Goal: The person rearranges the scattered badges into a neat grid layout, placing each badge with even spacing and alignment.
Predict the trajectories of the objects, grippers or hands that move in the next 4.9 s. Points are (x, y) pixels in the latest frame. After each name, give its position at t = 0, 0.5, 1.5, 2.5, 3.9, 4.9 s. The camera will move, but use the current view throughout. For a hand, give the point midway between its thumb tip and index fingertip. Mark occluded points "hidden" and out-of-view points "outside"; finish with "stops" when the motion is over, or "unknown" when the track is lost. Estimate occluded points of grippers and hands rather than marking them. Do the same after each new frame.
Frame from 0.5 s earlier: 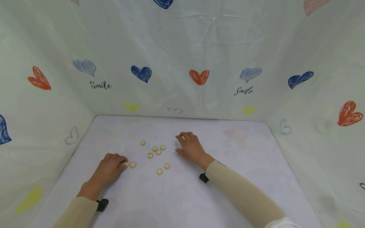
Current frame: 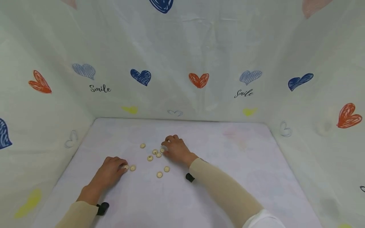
round cream badge: (163, 150) (163, 150) (165, 150) (178, 148) (188, 146) (187, 148)
right hand: (161, 149) (160, 151) (162, 151) (176, 149) (186, 148) (185, 149)

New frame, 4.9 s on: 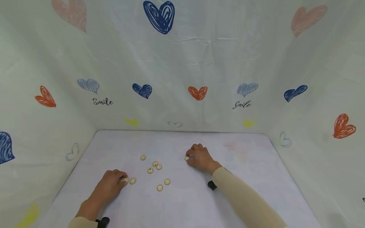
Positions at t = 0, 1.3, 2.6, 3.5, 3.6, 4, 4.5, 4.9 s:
right hand: (185, 160) (185, 158) (165, 182) stops

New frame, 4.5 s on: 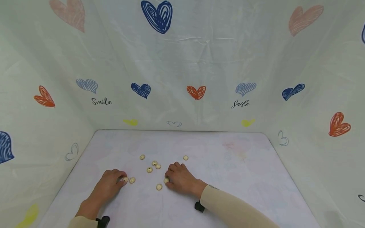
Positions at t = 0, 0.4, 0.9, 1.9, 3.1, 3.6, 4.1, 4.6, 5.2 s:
round cream badge: (167, 181) (167, 180) (167, 180) (167, 180) (175, 168) (188, 159) (198, 157) stops
right hand: (164, 183) (164, 183) (164, 184) (164, 183) (173, 170) (186, 161) (197, 159) stops

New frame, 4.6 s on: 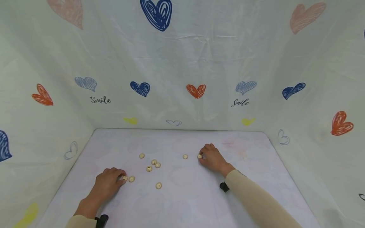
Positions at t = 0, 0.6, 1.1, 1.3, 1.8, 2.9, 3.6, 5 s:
right hand: (199, 159) (198, 159) (197, 160) (197, 159) (196, 159) (196, 159) (197, 158) (156, 184)

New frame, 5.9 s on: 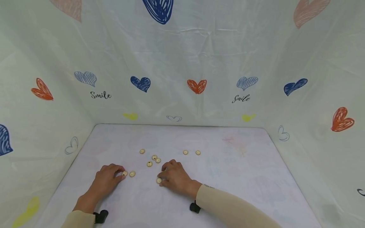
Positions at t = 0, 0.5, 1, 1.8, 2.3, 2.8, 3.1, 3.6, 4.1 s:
round cream badge: (159, 181) (159, 181) (159, 182) (159, 183) (159, 182) (159, 183) (162, 178) (170, 170) (179, 164)
right hand: (156, 183) (156, 184) (156, 185) (156, 185) (156, 185) (158, 185) (161, 180) (170, 172) (179, 166)

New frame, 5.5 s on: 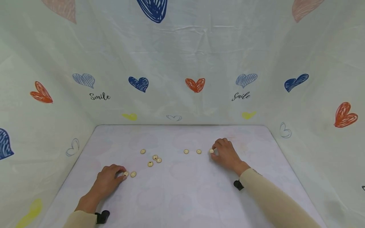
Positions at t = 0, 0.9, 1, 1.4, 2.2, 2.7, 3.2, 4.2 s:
right hand: (212, 153) (215, 153) (214, 153) (214, 153) (213, 154) (213, 153) (213, 152) (188, 144)

